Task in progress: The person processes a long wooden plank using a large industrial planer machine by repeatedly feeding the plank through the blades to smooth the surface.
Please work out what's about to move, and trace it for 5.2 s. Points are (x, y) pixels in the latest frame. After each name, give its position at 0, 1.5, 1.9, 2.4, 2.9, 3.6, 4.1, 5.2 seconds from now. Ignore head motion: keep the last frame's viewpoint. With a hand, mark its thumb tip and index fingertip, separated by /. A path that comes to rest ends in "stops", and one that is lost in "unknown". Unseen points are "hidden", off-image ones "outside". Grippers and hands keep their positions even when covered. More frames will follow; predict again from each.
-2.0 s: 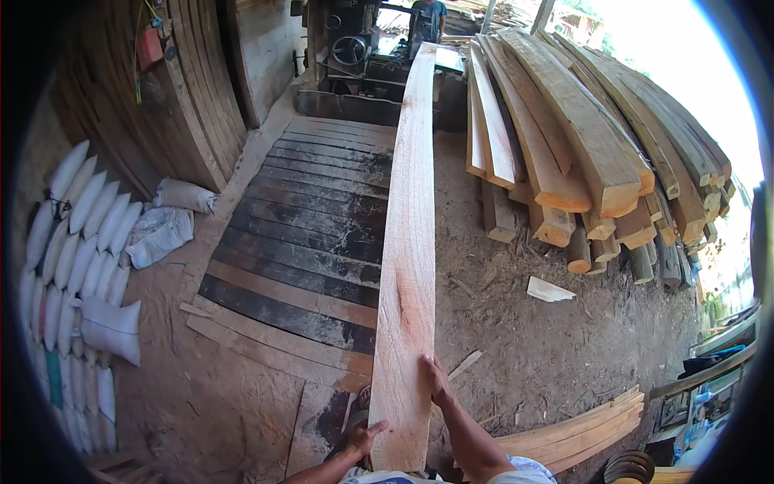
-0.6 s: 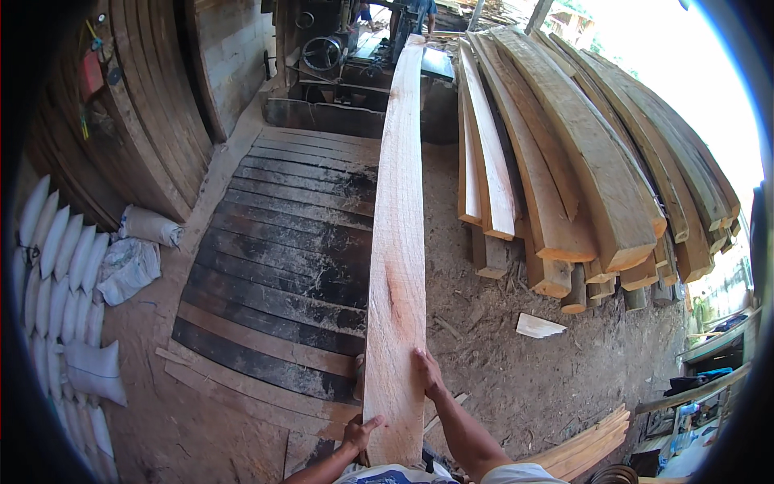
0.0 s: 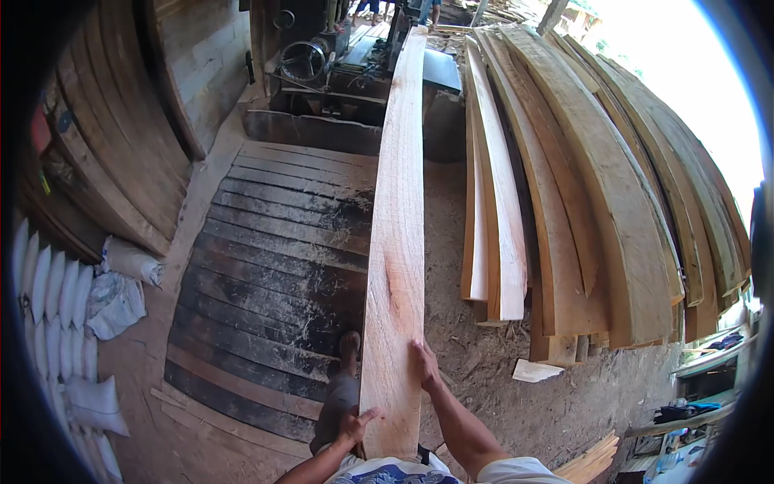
long pale wooden plank: (398, 224) (405, 69) (409, 53) (414, 51) (413, 50) (413, 47) (422, 81) (429, 92)
left hand: (377, 411)/(376, 411) (399, 132)/(398, 144) (404, 97)/(405, 109) (359, 115)/(351, 125) (301, 150)/(285, 160) (346, 127)/(336, 136) (406, 139)/(399, 155) (365, 86)/(364, 89)
right hand: (416, 342)/(413, 336) (423, 143)/(424, 146) (425, 117)/(425, 119) (427, 88)/(425, 94) (423, 77)/(424, 79) (429, 169)/(439, 171) (460, 143)/(468, 148) (385, 88)/(386, 93)

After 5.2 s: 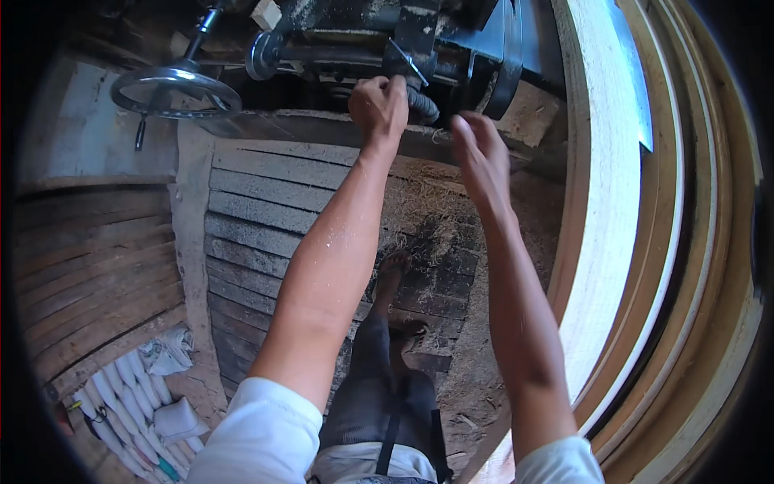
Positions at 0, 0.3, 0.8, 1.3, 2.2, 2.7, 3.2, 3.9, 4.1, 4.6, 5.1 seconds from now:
long pale wooden plank: (605, 206) (605, 206) (605, 206) (605, 206) (429, 460) outside outside outside outside outside outside
small black adjustment knob: (410, 103) (408, 99) (428, 103) (398, 111) stops
thin metal locking lever: (409, 62) (409, 62) (420, 48) (398, 68) hidden hidden hidden hidden hidden hidden hidden
left hand: (396, 84)/(393, 90) (383, 86)/(387, 92) (430, 78)/(407, 61) (404, 135)/(386, 108) outside/(388, 481) outside outside outside outside outside outside
right hand: (464, 126)/(465, 126) (411, 98)/(420, 112) (414, 102)/(432, 113) (455, 344)/(480, 311) (416, 483)/(422, 462) outside outside outside outside outside outside

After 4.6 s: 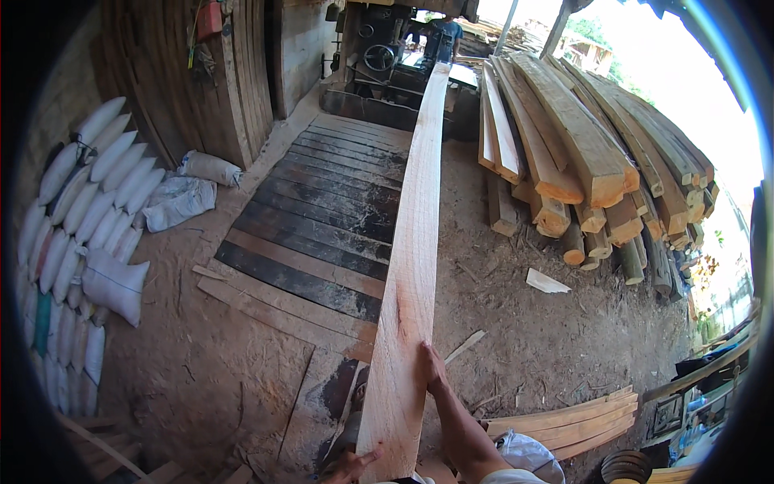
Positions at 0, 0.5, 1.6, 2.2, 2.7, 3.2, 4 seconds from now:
long pale wooden plank: (416, 248) (421, 213) (429, 119) (434, 93) (436, 80) (438, 73) (441, 59)
left hand: (382, 449)/(375, 444) (388, 414)/(378, 412) (418, 240)/(414, 249) (424, 165)/(422, 173) (431, 130)/(427, 139) (434, 111)/(429, 120) (437, 79)/(436, 85)
right hand: (425, 343)/(421, 342) (436, 303)/(429, 305) unknown

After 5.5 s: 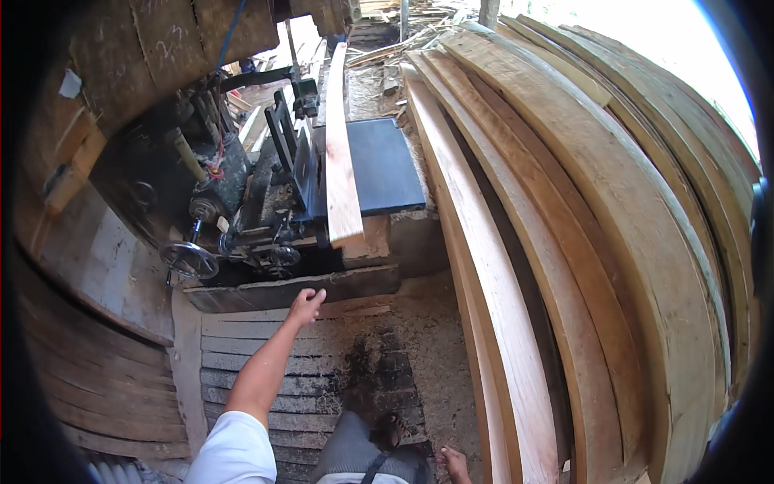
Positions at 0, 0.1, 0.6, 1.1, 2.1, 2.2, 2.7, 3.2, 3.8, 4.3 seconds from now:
long pale wooden plank: (340, 157) (342, 193) (360, 413) outside hidden hidden hidden hidden hidden outside
left hand: (326, 292)/(316, 294) (331, 286)/(325, 288) outside outside unknown
right hand: (443, 450)/(442, 446) (450, 453)/(449, 449) outside/(406, 472) outside unknown

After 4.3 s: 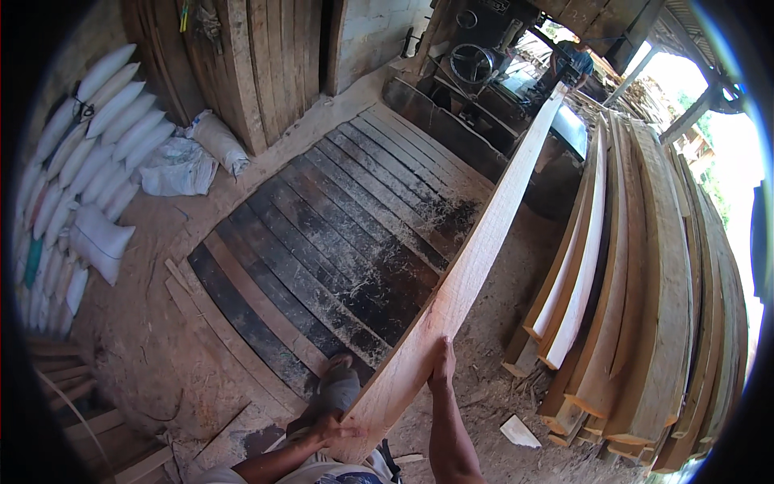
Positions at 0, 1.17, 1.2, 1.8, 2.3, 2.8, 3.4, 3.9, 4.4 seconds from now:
long pale wooden plank: (474, 260) (535, 136) (536, 134) (546, 109) (547, 111) (549, 100) (549, 100) (517, 158) (502, 221)
left hand: (360, 433)/(356, 425) (496, 211)/(480, 218) (498, 208)/(482, 214) (532, 141)/(524, 147) (525, 135)/(521, 140) (510, 146)/(500, 150) (472, 191)/(454, 191) (457, 213)/(447, 215) (408, 339)/(400, 346)
right hand: (448, 340)/(438, 334) (529, 169)/(521, 175) (531, 166)/(523, 172) (534, 160)/(534, 160) (546, 131)/(545, 134) (542, 153)/(540, 158) (545, 158)/(549, 167) (507, 195)/(515, 200) (439, 332)/(455, 327)

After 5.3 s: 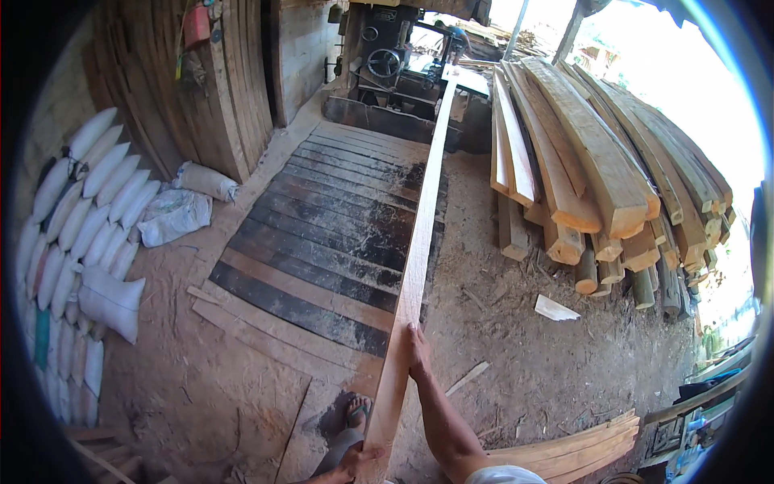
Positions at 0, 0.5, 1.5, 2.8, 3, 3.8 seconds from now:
long pale wooden plank: (420, 248) (402, 314) (424, 225) (439, 118) (440, 111) (444, 88)
left hand: (377, 450)/(377, 444) outside (396, 415)/(397, 413) (431, 175)/(430, 184) (434, 156)/(433, 164) (441, 102)/(443, 110)
right hand: (412, 325)/(410, 320) (390, 410)/(386, 397) (422, 288)/(413, 290) (440, 136)/(437, 143) (442, 124)/(438, 131) (446, 109)/(446, 110)

